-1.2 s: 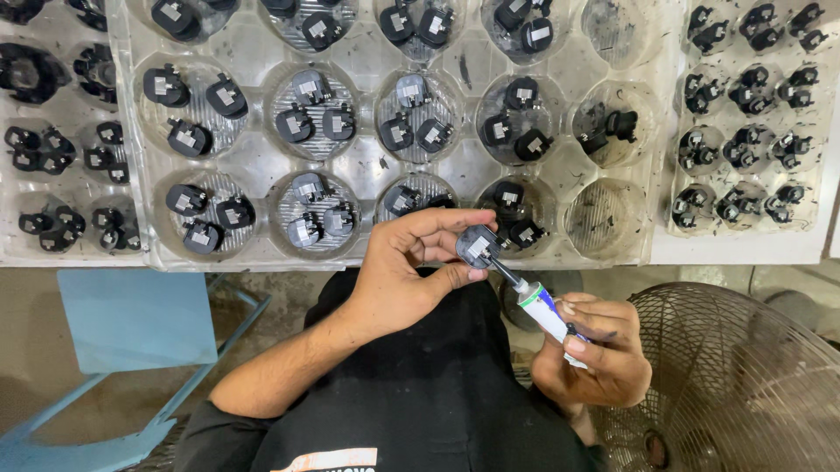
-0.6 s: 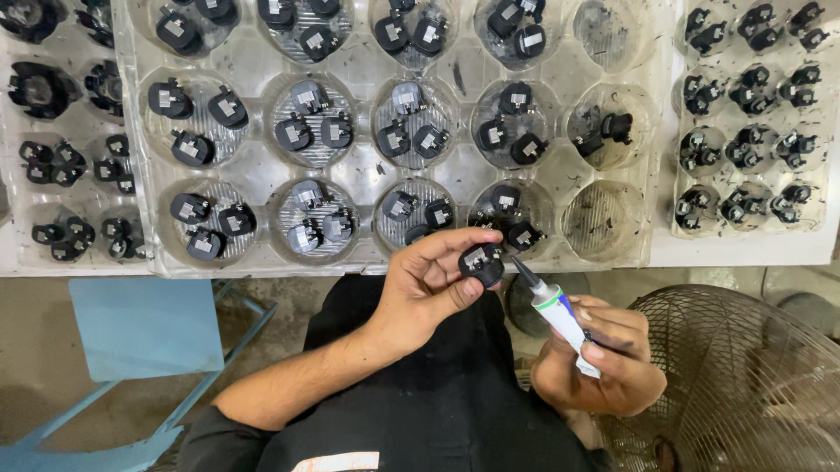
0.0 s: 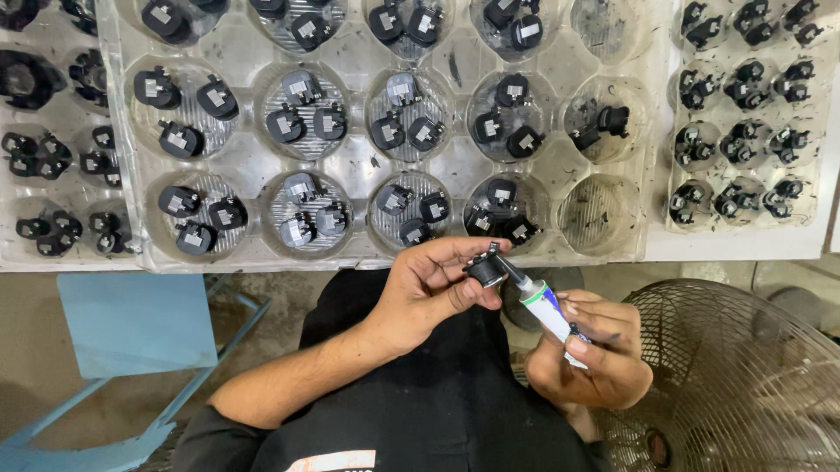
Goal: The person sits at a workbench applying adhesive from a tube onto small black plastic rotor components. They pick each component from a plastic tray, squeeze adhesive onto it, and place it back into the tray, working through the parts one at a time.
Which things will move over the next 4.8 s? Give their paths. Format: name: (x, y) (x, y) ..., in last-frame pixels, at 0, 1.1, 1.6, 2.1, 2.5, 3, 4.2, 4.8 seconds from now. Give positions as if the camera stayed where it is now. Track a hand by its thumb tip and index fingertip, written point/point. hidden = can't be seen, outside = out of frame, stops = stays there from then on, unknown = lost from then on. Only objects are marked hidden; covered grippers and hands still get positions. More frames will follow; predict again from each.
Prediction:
white adhesive tube with nozzle: (547, 311) (652, 331) (664, 327) (666, 318) (665, 324) (607, 319) (506, 340) (510, 337)
small black plastic rotor: (486, 267) (571, 121) hidden hidden hidden (585, 106) stops
small black plastic rotor: (585, 135) (585, 135) (585, 135) (603, 141) (619, 146) (481, 205) (440, 280) (442, 273)
left hand: (477, 286)/(494, 244) (557, 140)/(579, 99) (588, 85)/(591, 81) (589, 138)/(581, 118) (614, 164)/(594, 134) (484, 231)/(471, 210) (440, 299)/(450, 247) (442, 297)/(452, 244)
right hand: (552, 312)/(579, 333) (661, 336)/(698, 360) (673, 331)/(705, 356) (670, 322)/(707, 346) (674, 329)/(706, 354) (615, 330)/(652, 334) (508, 347)/(534, 365) (513, 353)/(535, 363)

